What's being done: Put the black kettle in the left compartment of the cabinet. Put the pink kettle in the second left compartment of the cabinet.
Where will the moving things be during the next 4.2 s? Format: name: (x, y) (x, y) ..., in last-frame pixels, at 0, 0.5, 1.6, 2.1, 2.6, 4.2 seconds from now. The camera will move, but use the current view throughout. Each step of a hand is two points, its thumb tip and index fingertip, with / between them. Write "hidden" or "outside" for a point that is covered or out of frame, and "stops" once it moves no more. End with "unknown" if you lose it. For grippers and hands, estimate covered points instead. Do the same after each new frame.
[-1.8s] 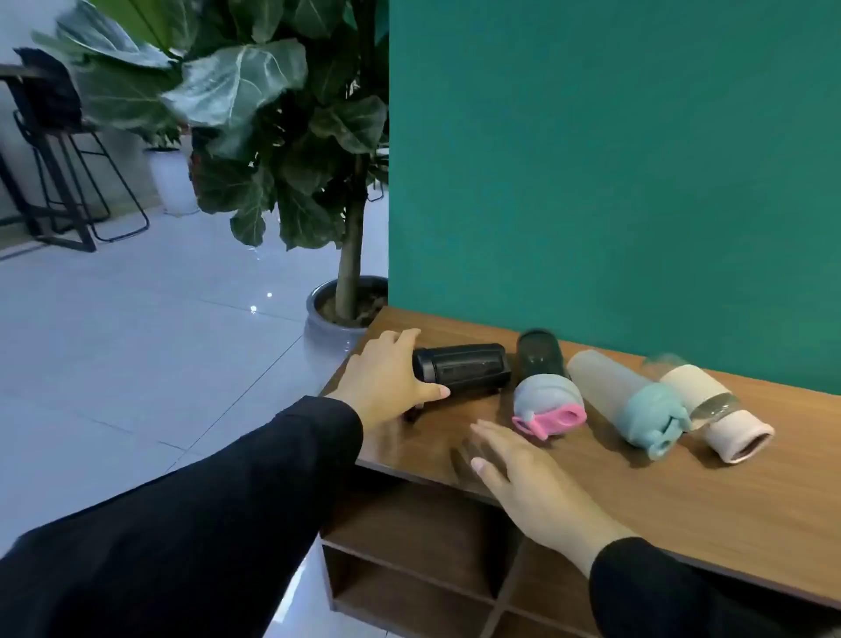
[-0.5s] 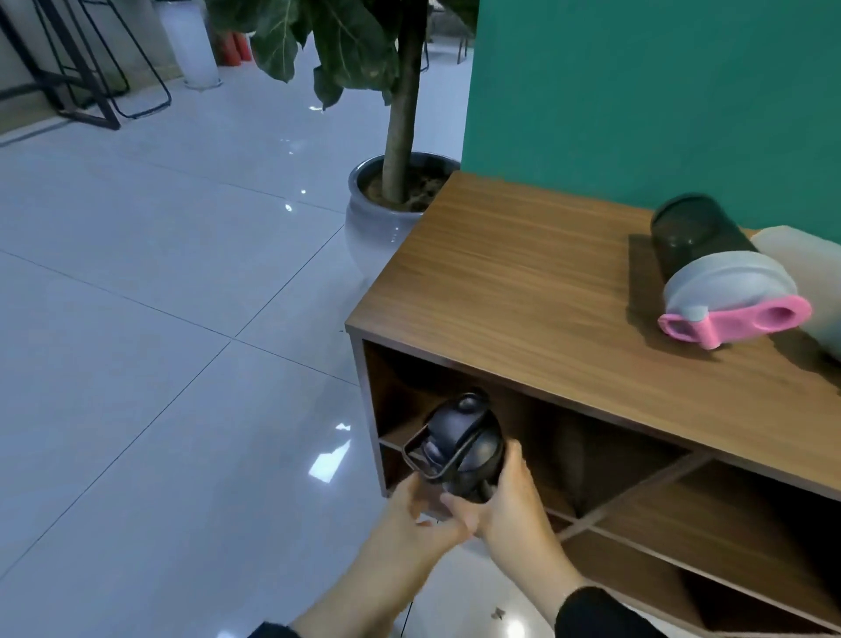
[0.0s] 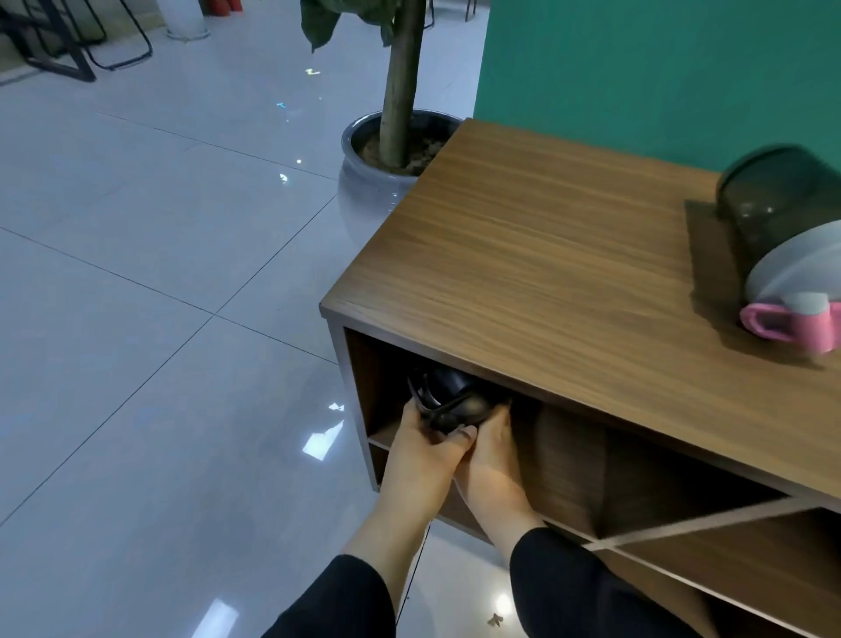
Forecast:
dark shaker bottle with grey and pink lid: (792, 243) (792, 243) outside hidden hidden (562, 445)
left hand: (472, 429)/(441, 391) (445, 450)/(419, 422) (528, 515)/(551, 515) unknown
right hand: (478, 400)/(461, 400) (482, 469)/(488, 438) (828, 257)/outside unknown

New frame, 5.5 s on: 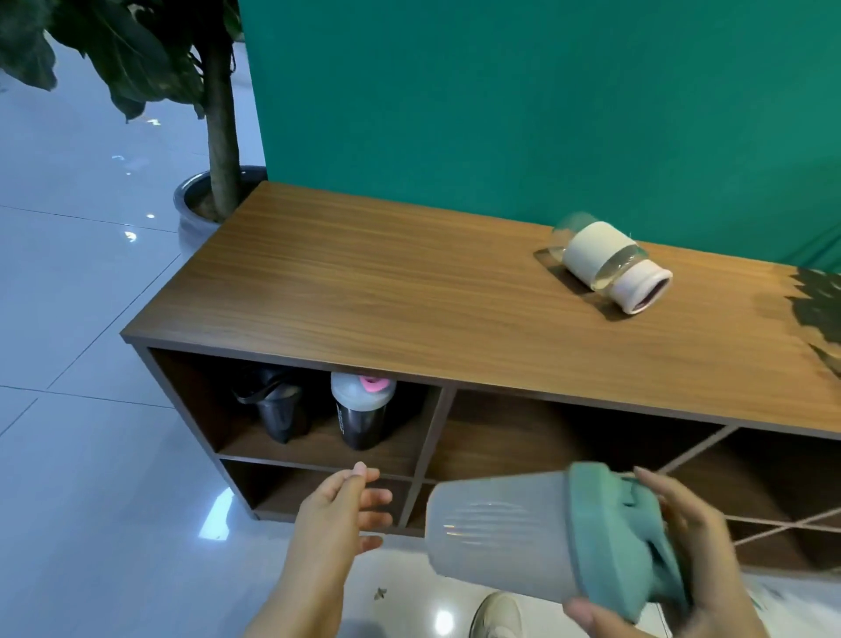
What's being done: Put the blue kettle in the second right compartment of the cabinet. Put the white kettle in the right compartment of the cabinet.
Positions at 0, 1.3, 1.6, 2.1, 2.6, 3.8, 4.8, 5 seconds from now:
frosted shaker bottle with blue lid: (545, 537) (480, 428) stops
glass bottle with white sleeve and lid: (611, 262) (611, 262) (611, 262) (612, 257) (632, 518) (580, 441) stops
left hand: (361, 463)/(381, 475) (380, 470)/(395, 488) (384, 473)/(398, 492) (387, 463)/(401, 482) (486, 511)/(477, 464) (550, 510)/(533, 471) (583, 463)/(558, 417) (552, 481)/(534, 429)
right hand: outside/(603, 470) (479, 464)/(490, 429) (607, 337)/(617, 317) (617, 267)/(655, 257) (663, 562)/(678, 451) (567, 433)/(600, 411) (618, 445)/(611, 436) (626, 446)/(610, 439)

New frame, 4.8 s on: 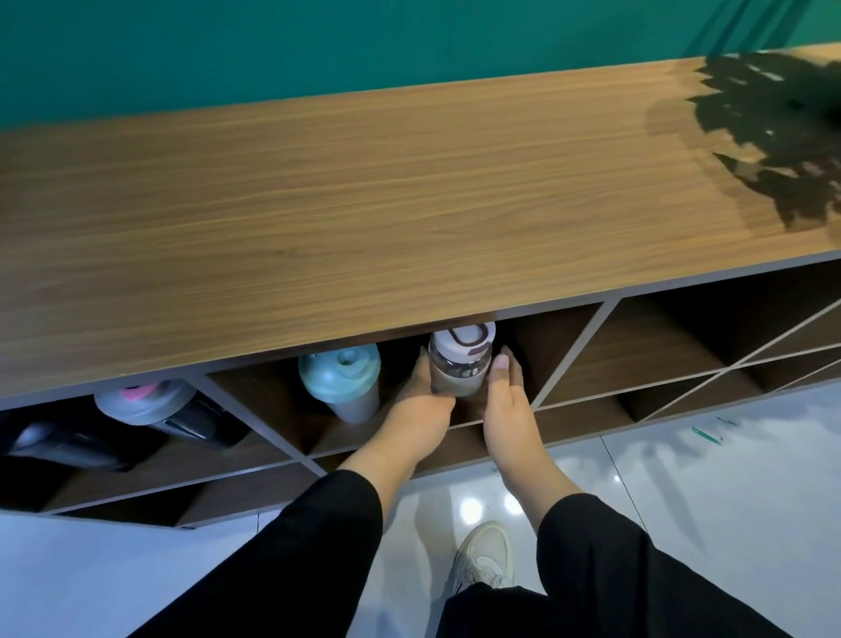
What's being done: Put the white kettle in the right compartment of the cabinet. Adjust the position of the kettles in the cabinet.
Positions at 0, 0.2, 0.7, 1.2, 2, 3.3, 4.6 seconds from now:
dark shaker bottle with grey and pink lid: (171, 410) (171, 410) (171, 410) (171, 410) (171, 410) (193, 405) (209, 393)
left hand: (461, 392)/(438, 340) (438, 420)/(416, 362) (448, 423)/(423, 370) (348, 439)/(314, 395) (347, 424)/(318, 385) (165, 450)/(142, 391) (34, 485)/(35, 449)
right hand: (502, 355)/(505, 342) (512, 354)/(507, 345) (513, 369)/(496, 374) (400, 408)/(399, 363) (385, 422)/(396, 394) (196, 466)/(231, 398) (110, 463)/(133, 405)

